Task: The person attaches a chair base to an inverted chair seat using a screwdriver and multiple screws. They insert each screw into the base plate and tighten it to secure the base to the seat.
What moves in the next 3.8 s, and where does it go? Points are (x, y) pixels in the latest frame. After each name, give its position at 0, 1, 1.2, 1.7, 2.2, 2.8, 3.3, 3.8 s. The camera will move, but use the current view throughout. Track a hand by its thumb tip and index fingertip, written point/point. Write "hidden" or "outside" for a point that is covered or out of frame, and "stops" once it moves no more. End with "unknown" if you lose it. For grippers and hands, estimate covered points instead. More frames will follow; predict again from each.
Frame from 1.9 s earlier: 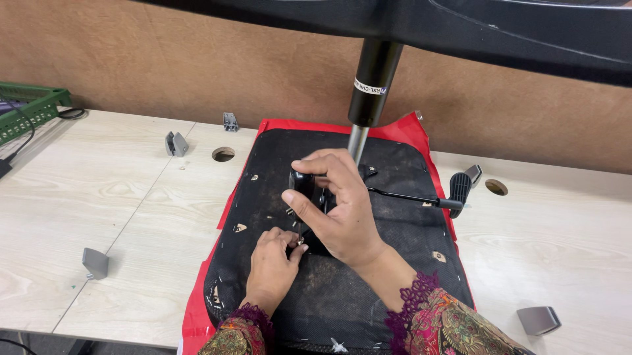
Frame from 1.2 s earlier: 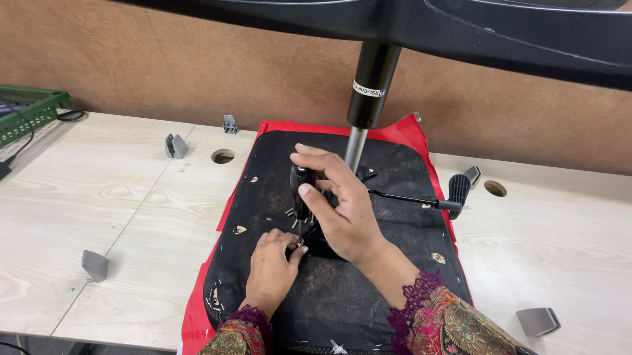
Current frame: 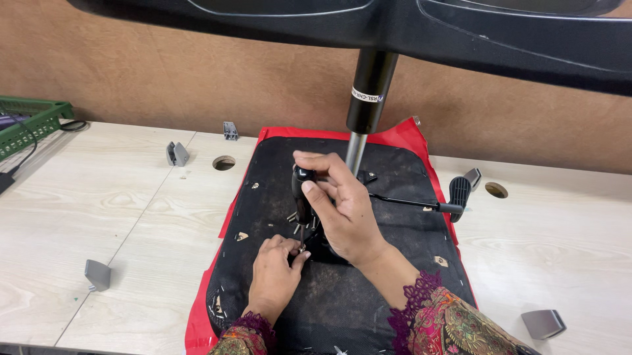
right hand: (303, 187)/(297, 164) (293, 196)/(302, 177) (306, 189)/(297, 170) (300, 196)/(298, 173) (296, 196)/(301, 170) (291, 195)/(295, 172) (289, 196)/(295, 171) (299, 189)/(302, 170)

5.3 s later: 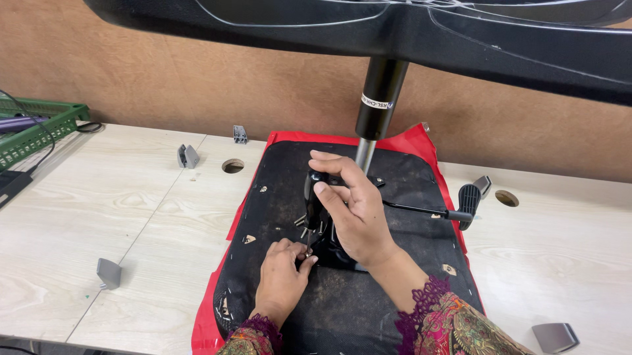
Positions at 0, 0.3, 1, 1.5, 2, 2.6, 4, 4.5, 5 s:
right hand: (314, 189)/(311, 165) (301, 194)/(307, 177) (299, 196)/(313, 178) (308, 193)/(319, 173) (310, 192)/(315, 173) (315, 188)/(314, 172) (305, 193)/(318, 175) (303, 190)/(314, 175) (311, 186)/(318, 171)

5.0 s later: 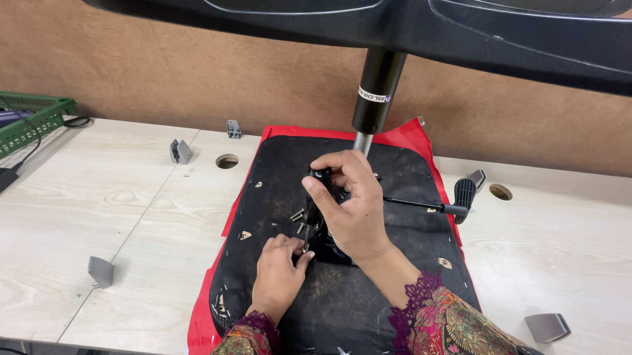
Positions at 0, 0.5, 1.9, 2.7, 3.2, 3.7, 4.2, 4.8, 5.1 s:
right hand: (307, 180)/(314, 165) (315, 180)/(313, 164) (298, 188)/(307, 169) (303, 186)/(304, 169) (291, 193)/(298, 174) (305, 182)/(306, 173) (307, 184)/(303, 166) (300, 189)/(301, 172) (304, 189)/(302, 174)

